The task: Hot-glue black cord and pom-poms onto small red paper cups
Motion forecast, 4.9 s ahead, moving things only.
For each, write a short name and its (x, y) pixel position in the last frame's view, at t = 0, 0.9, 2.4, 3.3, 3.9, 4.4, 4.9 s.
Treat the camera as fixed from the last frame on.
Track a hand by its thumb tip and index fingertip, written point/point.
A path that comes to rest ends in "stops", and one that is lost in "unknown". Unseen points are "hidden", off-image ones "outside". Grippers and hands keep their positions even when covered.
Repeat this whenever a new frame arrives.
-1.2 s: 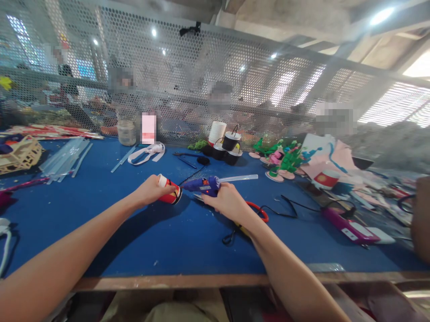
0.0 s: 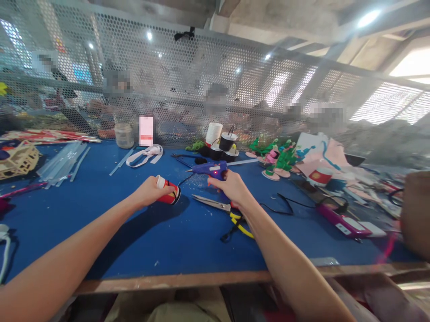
small red paper cup: (168, 191) (176, 191) (181, 199) (180, 196) stops
blue hot glue gun: (213, 170) (221, 182) stops
black cord: (185, 179) (186, 184) (197, 186) (194, 183) stops
left hand: (176, 188)/(166, 194) (183, 200)/(174, 208) (187, 202)/(179, 209) (186, 201)/(182, 205) (186, 197)/(183, 199) stops
right hand: (208, 179)/(211, 180) (189, 175)/(189, 191) (194, 174)/(198, 181) (184, 183)/(193, 190) stops

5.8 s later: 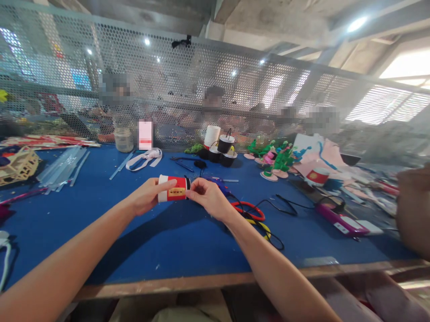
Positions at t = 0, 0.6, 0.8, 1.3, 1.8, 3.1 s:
blue hot glue gun: (221, 186) (221, 186) (221, 186) (221, 186) hidden (215, 180)
left hand: (179, 180)/(181, 186) (177, 178)/(179, 183) (173, 175)/(174, 181) (170, 178)/(174, 181) (178, 181)/(179, 186) (184, 189)/(179, 198)
right hand: (183, 191)/(191, 194) (182, 201)/(189, 194) (185, 201)/(190, 196) (183, 193)/(188, 199) (195, 178)/(193, 182) (215, 185)/(215, 182)

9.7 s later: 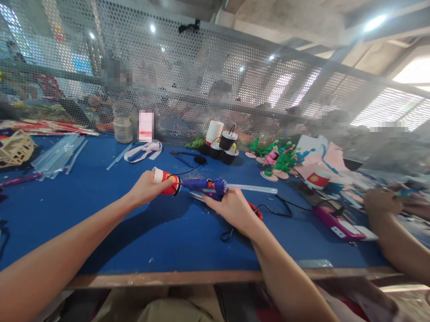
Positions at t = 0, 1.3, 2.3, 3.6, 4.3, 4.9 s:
small red paper cup: hidden (170, 186) (167, 185) (167, 183) (175, 193) (175, 194)
blue hot glue gun: (208, 187) (212, 185) (208, 189) (222, 179) (232, 184) (232, 184)
black cord: (186, 172) (186, 172) (186, 172) (186, 172) (182, 180) (192, 183)
right hand: (205, 195)/(207, 201) (207, 192)/(211, 201) (206, 199)/(216, 207) (221, 177)/(227, 186) (178, 176)/(180, 179) (192, 167)/(194, 174)

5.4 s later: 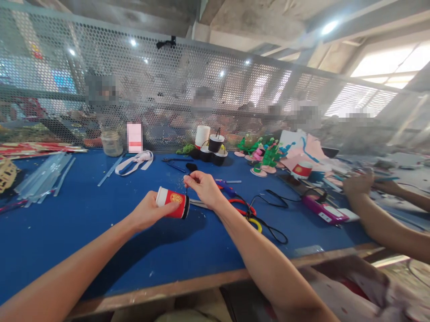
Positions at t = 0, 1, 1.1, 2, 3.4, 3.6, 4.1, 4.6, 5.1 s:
small red paper cup: (173, 203) (171, 200) (171, 200) (170, 197) (172, 207) (176, 215) (170, 203) (165, 198) (165, 200)
blue hot glue gun: (225, 187) (225, 187) (225, 187) (225, 187) (225, 187) (225, 187) (225, 187) (218, 181) (210, 174)
black cord: (186, 189) (185, 187) (185, 187) (185, 185) (179, 192) (174, 194) (179, 185) stops
left hand: (181, 205)/(176, 210) (178, 203)/(174, 207) (178, 203)/(174, 207) (178, 203)/(169, 207) (181, 202)/(174, 211) (185, 205)/(174, 215) (175, 194)/(166, 206) (167, 189)/(157, 202) (169, 192)/(159, 204)
right hand: (183, 176)/(187, 184) (179, 184)/(187, 192) (178, 184)/(187, 193) (183, 180)/(188, 190) (187, 180)/(172, 187) (178, 186)/(164, 188) (207, 171)/(206, 177) unknown

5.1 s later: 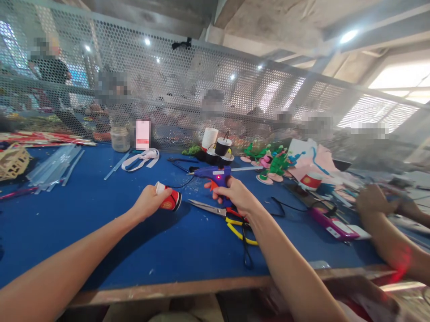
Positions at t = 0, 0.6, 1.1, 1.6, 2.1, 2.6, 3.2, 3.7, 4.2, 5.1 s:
blue hot glue gun: (216, 176) (205, 194) (204, 198) (203, 203) (203, 206) (205, 201) (206, 199) stops
right hand: (212, 190)/(209, 187) (199, 203)/(207, 211) (201, 206)/(207, 213) (203, 210)/(208, 218) (205, 211)/(212, 218) (205, 209)/(209, 216) (205, 207)/(207, 214) stops

